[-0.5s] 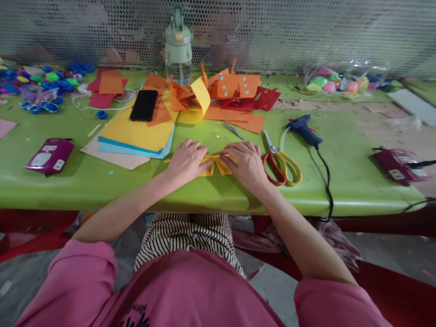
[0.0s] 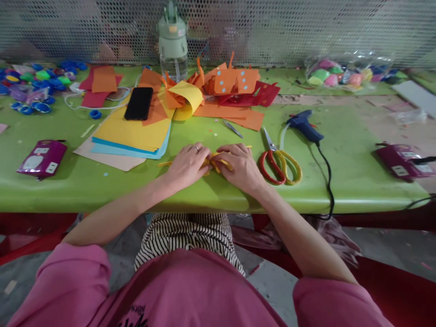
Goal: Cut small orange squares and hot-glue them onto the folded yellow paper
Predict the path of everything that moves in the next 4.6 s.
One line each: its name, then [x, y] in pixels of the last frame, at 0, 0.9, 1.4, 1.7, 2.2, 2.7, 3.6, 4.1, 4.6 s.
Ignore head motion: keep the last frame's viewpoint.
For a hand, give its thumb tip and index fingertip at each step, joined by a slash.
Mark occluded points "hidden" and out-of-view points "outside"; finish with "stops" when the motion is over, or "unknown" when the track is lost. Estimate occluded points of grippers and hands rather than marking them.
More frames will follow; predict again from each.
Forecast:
folded yellow paper glasses: [212, 161] [207, 162] [207, 162] [208, 161] [207, 160] [207, 161] [208, 161] [205, 163] [199, 171]
left hand: [206, 164]/[207, 158] [201, 165]/[203, 164] [201, 166]/[203, 162] [201, 164]/[206, 159] [201, 166]/[206, 158] [201, 167]/[208, 157] [195, 156]/[198, 146] [183, 174]/[182, 159] [193, 192]/[189, 172]
right hand: [218, 161]/[212, 162] [212, 166]/[204, 161] [209, 171]/[204, 166] [207, 174]/[204, 166] [207, 176]/[204, 166] [205, 178]/[205, 166] [227, 164]/[224, 158] [216, 171]/[214, 157] [198, 206]/[200, 182]

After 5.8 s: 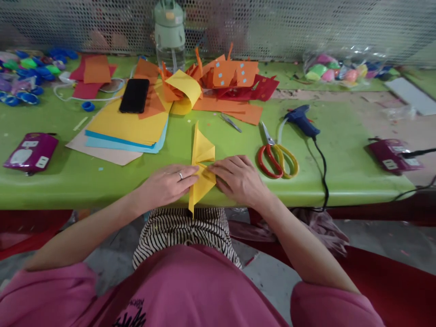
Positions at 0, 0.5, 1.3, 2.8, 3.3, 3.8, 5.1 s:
folded yellow paper glasses: [202, 166] [202, 165] [202, 163] [202, 157] [201, 155] [205, 154] [199, 144]
left hand: [191, 183]/[198, 178] [191, 184]/[194, 184] [190, 186]/[192, 187] [192, 180]/[194, 180] [195, 180]/[193, 181] [197, 169]/[191, 173] [222, 133]/[223, 135]
right hand: [214, 177]/[208, 171] [213, 183]/[208, 179] [214, 183]/[212, 182] [214, 180]/[213, 180] [214, 176]/[212, 178] [214, 175]/[215, 176] [231, 144]/[223, 152]

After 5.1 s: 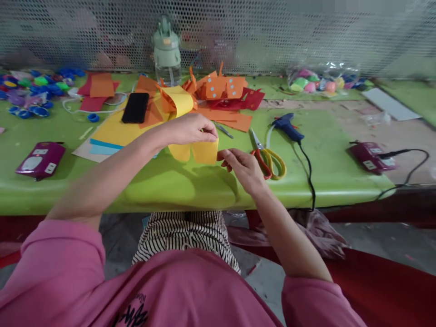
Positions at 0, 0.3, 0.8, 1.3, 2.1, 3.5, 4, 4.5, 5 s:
folded yellow paper glasses: [194, 149] [199, 148] [201, 149] [230, 144] [204, 164] [207, 165] [204, 170] [203, 143] [197, 145]
left hand: [213, 139]/[215, 141] [220, 139]/[220, 141] [222, 144]/[221, 145] [227, 148]/[228, 147] [195, 177]/[196, 174] [200, 201]/[199, 187] [195, 196]/[199, 181] [199, 147]/[197, 138] [196, 139]/[191, 144]
right hand: [222, 149]/[216, 157] [220, 150]/[221, 158] [218, 153]/[221, 158] [239, 153]/[236, 148] [212, 183]/[211, 183] [211, 194]/[207, 186] [214, 193]/[211, 190] [241, 132]/[231, 134] [229, 141]/[232, 133]

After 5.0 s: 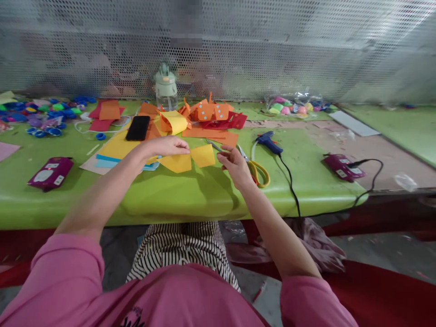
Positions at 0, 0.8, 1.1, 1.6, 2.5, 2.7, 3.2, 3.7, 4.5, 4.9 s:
folded yellow paper glasses: [190, 158] [197, 162] [195, 159] [195, 157] [203, 139] [191, 167] [189, 176] [189, 174] stops
left hand: [189, 153]/[186, 157] [180, 150]/[178, 152] [187, 144]/[187, 142] unknown
right hand: [217, 154]/[220, 148] [204, 154]/[200, 154] [195, 153]/[198, 157] [198, 146]/[198, 151] [209, 142]/[204, 141] [207, 173]/[202, 172] [208, 202]/[200, 193] [204, 197]/[201, 195] [202, 183]/[206, 188] [201, 184]/[202, 182]

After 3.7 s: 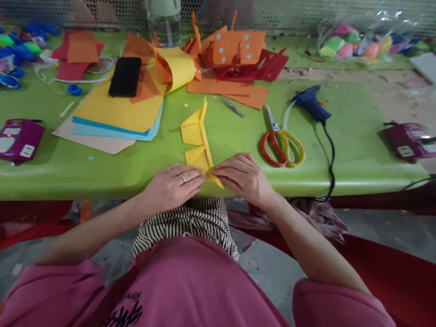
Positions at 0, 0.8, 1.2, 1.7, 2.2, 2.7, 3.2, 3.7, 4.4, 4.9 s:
folded yellow paper glasses: [198, 146] [201, 143] [198, 141] [209, 149] [205, 145] [210, 151] [230, 139] [236, 130] [238, 131] [239, 135]
left hand: [200, 186]/[205, 177] [196, 164]/[193, 167] [202, 177]/[202, 162] [196, 158]/[203, 139] [197, 110]/[201, 131] [212, 111]/[208, 109] [210, 122]/[206, 122] [210, 120]/[211, 119] [216, 118]/[215, 125] [221, 114]/[213, 127]
right hand: [216, 177]/[212, 174] [215, 159]/[219, 165] [213, 160]/[214, 158] [228, 157]/[227, 157] [226, 114]/[233, 131] [217, 116]/[223, 123] [213, 108]/[216, 115] [219, 106]/[220, 107] [217, 108]/[214, 111] [215, 116]/[212, 119]

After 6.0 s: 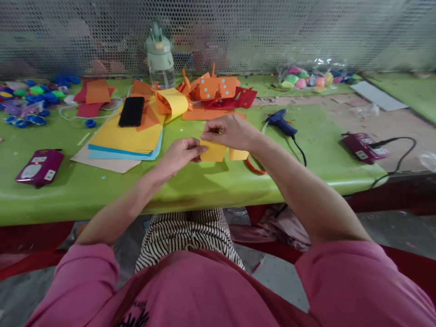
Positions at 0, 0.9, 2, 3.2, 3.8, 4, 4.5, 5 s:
folded yellow paper glasses: [225, 151] [193, 146] [193, 132] stops
left hand: [213, 145]/[204, 150] [179, 153]/[174, 140] [172, 127]/[170, 123] [200, 177]/[200, 178] [199, 179]/[205, 178] [198, 180]/[201, 181] [195, 180]/[200, 183] [194, 176]/[198, 178]
right hand: [202, 135]/[207, 141] [222, 133]/[221, 130] [240, 122]/[238, 117] [204, 159]/[204, 163] [213, 150]/[214, 136] [208, 155]/[209, 154] [201, 161]/[205, 155] [273, 124]/[279, 116]

